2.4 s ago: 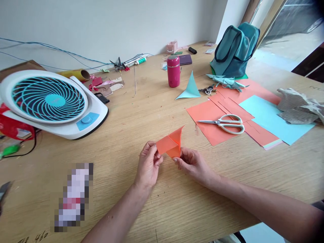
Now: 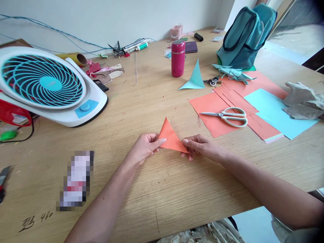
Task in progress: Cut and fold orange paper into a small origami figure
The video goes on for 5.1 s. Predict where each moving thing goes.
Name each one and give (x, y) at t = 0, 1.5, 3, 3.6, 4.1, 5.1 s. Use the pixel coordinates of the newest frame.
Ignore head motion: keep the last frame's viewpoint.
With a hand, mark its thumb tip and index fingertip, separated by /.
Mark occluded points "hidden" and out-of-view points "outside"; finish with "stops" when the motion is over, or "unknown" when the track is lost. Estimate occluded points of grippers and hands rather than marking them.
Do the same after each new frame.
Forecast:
folded orange paper triangle: (171, 138) (175, 139) (177, 142) (176, 144) (175, 147) (176, 147)
left hand: (169, 140)/(164, 144) (177, 147)/(171, 150) (175, 150)/(169, 142) (173, 149)/(171, 139) (172, 152)/(171, 148) (175, 153)/(170, 155)
right hand: (181, 142)/(184, 156) (177, 154)/(179, 154) (176, 154)/(181, 156) (177, 154)/(181, 157) (178, 157)/(183, 159) (176, 155)/(183, 158)

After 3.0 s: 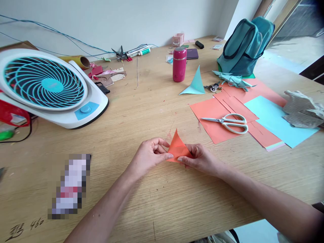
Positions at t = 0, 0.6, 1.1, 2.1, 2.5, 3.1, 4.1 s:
folded orange paper triangle: (178, 148) (176, 149) (175, 152) (176, 153) (177, 154) (176, 159) (176, 157)
left hand: (175, 156)/(169, 147) (173, 155)/(171, 145) (172, 158)/(171, 153) (175, 159)/(170, 161) (177, 158)/(170, 160) (176, 162)/(174, 159) (178, 161)/(175, 159)
right hand: (177, 160)/(181, 162) (177, 160)/(181, 163) (178, 163)/(183, 165) (176, 161)/(183, 165) (176, 161)/(186, 165) (175, 166)/(185, 169) (176, 163)/(187, 166)

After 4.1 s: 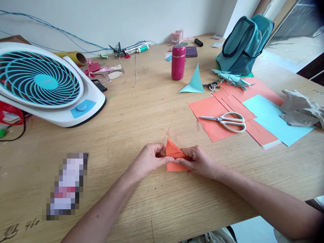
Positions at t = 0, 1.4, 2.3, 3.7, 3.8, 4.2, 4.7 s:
folded orange paper triangle: (175, 156) (174, 168) (177, 167) (177, 170) (176, 169) (181, 170) (146, 134)
left hand: (177, 160)/(173, 158) (167, 149)/(164, 141) (168, 156)/(172, 151) (170, 172)/(169, 161) (170, 172)/(166, 163) (179, 175)/(173, 163) (154, 141)/(148, 131)
right hand: (174, 161)/(185, 165) (175, 164)/(190, 168) (185, 151)/(184, 154) (177, 164)/(173, 152) (177, 164)/(174, 153) (192, 161)/(188, 147) (183, 158)/(186, 137)

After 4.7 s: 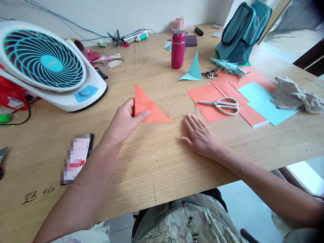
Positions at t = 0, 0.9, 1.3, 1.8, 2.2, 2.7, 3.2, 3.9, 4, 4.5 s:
folded orange paper triangle: (147, 109) (164, 135) (161, 139) (159, 140) (167, 135) (164, 132) (165, 137) (172, 138) (174, 140) (174, 147)
left hand: (155, 115)/(149, 108) (168, 129)/(165, 133) (163, 128)/(161, 134) (160, 130)/(156, 135) (164, 125)/(162, 132) (158, 121)/(155, 129) (165, 126)/(163, 132) (163, 130)/(168, 131) (163, 132)/(167, 133) (163, 137)/(166, 141)
right hand: (180, 138)/(184, 120) (172, 123)/(171, 127) (168, 127)/(168, 131) (178, 116)/(181, 126) (173, 123)/(179, 131) (179, 116)/(186, 130) (173, 127)/(170, 124) (175, 126)/(169, 123) (173, 130)/(167, 128) (177, 141)/(175, 141)

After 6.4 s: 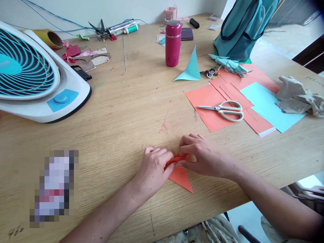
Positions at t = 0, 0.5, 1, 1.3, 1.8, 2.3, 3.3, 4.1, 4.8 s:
folded orange paper triangle: (179, 171) (177, 169) (179, 168) (181, 166) (179, 157) (181, 155) (182, 158) (179, 156) (178, 155)
left hand: (175, 161)/(172, 166) (168, 163)/(168, 161) (166, 167)/(164, 165) (166, 164)/(163, 164) (164, 158)/(163, 161) (162, 155)/(161, 157) (159, 152)/(162, 153) (159, 151)/(159, 154) (158, 149)/(159, 153)
right hand: (176, 162)/(185, 163) (178, 158)/(186, 159) (180, 157)/(183, 158) (181, 155)/(183, 155) (182, 151)/(182, 132) (181, 147)/(183, 141) (186, 153)/(187, 151) (180, 150)/(186, 153) (179, 146)/(185, 149)

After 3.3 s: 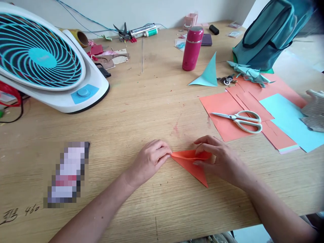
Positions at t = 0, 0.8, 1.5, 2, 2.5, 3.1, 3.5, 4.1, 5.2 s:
folded orange paper triangle: (193, 164) (190, 161) (189, 160) (188, 160) (188, 161) (188, 161) (189, 161) (189, 161) (192, 160)
left hand: (169, 154)/(173, 156) (169, 153)/(169, 156) (169, 151)/(169, 155) (168, 156)/(172, 154) (174, 174)/(179, 161) (172, 174)/(179, 162) (172, 176)/(179, 163) (173, 175)/(179, 162) (185, 178)/(181, 159)
right hand: (197, 159)/(198, 157) (191, 155)/(197, 159) (190, 151)/(196, 155) (190, 150)/(194, 153) (190, 150)/(194, 153) (190, 150)/(194, 153) (190, 150)/(194, 153) (191, 149)/(194, 153) (196, 146)/(195, 148)

